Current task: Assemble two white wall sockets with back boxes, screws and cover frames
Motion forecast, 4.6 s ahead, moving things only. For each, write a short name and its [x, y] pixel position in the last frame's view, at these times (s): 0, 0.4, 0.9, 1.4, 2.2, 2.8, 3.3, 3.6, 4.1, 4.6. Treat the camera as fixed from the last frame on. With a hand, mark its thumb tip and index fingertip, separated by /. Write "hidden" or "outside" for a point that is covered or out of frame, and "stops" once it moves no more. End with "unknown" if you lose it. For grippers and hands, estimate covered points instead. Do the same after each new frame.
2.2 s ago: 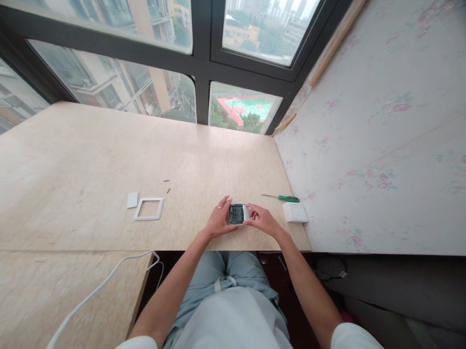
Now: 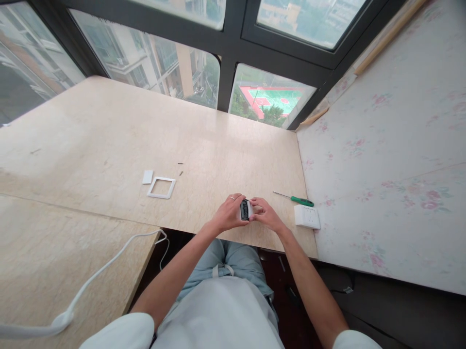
white rocker plate: [148, 176] [148, 176] [148, 176] [148, 176] [145, 180] [155, 177] [233, 199] [237, 201] [243, 203] [244, 204]
left hand: [248, 222]/[248, 200] [242, 223]/[240, 199] [241, 221]/[239, 197] [242, 221]/[239, 193] [147, 185]/[139, 179] [160, 181]/[151, 177] [231, 205]/[226, 199] [237, 206]/[232, 201] [240, 209]/[242, 205] [242, 211]/[244, 208]

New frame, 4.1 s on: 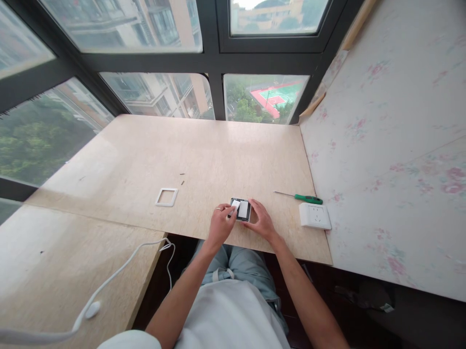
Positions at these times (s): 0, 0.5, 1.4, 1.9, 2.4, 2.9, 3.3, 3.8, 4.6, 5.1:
white rocker plate: [234, 206] [235, 206] [232, 211] [233, 209] [234, 209] [214, 200] [165, 208] [158, 209] [148, 211] [148, 211]
left hand: [235, 212]/[237, 208] [236, 214]/[240, 210] [231, 222]/[240, 207] [235, 220]/[237, 202] [235, 219]/[239, 205] [217, 207]/[215, 193] [170, 210]/[163, 202] [159, 211]/[145, 204] [243, 218]/[243, 199] [243, 217]/[242, 201]
right hand: [242, 222]/[248, 199] [241, 223]/[247, 199] [242, 221]/[247, 198] [242, 221]/[247, 199] [242, 221]/[246, 199] [242, 221]/[247, 198] [242, 217]/[243, 200] [241, 204]/[249, 199] stops

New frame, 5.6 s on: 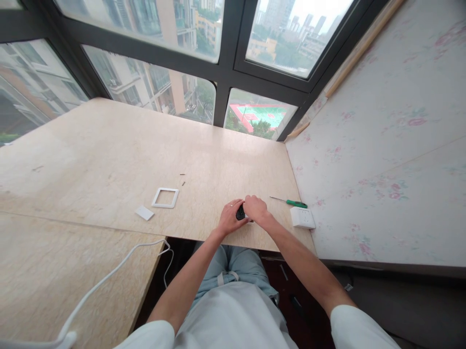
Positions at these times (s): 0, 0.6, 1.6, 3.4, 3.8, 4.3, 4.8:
white rocker plate: hidden hidden [249, 214] [154, 184] stops
small metal screw: [182, 174] [182, 174] [182, 174] hidden hidden [220, 170] [256, 206]
right hand: [245, 203]/[247, 203] [246, 202]/[245, 203] [244, 202]/[245, 204] [177, 172]/[175, 171] [184, 178]/[182, 180] [221, 173]/[220, 172] [259, 205]/[256, 206]

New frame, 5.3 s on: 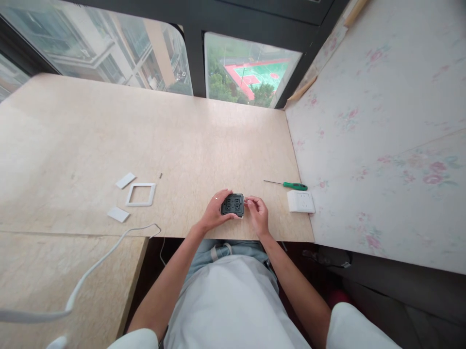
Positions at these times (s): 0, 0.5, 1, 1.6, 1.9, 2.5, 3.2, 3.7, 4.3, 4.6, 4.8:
right hand: [250, 201]/[248, 199] [247, 205]/[244, 203] [246, 206]/[243, 203] [245, 206]/[242, 203] [244, 207]/[240, 204] [243, 207]/[240, 205] [243, 207]/[239, 205] [245, 206]/[241, 205] [244, 207]/[241, 205] [247, 207]/[243, 205] [248, 205]/[247, 202]

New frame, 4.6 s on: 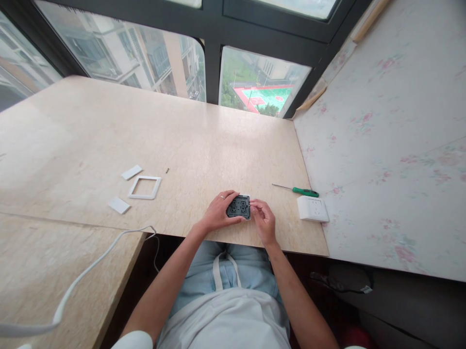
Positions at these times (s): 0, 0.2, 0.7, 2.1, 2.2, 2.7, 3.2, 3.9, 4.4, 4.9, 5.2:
left hand: [245, 220]/[241, 194] [244, 219]/[240, 194] [244, 218]/[240, 194] [244, 218]/[239, 194] [244, 217]/[240, 194] [244, 219]/[238, 192] [241, 219]/[240, 193] [242, 220]/[240, 193] [237, 215]/[234, 190] [162, 179]/[160, 174] [164, 173]/[163, 165]
right hand: [254, 207]/[251, 206] [257, 205]/[255, 203] [251, 202]/[244, 200] [248, 209]/[242, 203] [246, 212]/[243, 198] [243, 222]/[244, 194] unknown

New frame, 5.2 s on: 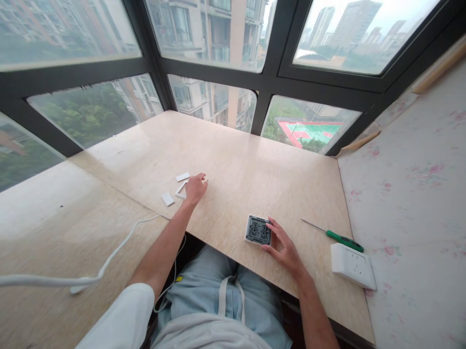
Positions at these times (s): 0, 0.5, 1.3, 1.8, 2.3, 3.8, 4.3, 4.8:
small metal screw: [207, 180] [219, 191] [249, 216] [255, 219] [256, 225] hidden hidden hidden
left hand: [205, 182]/[206, 176] [209, 184]/[213, 180] [247, 216]/[248, 215] [251, 224]/[257, 223] [251, 227]/[257, 228] [255, 240]/[257, 217] stops

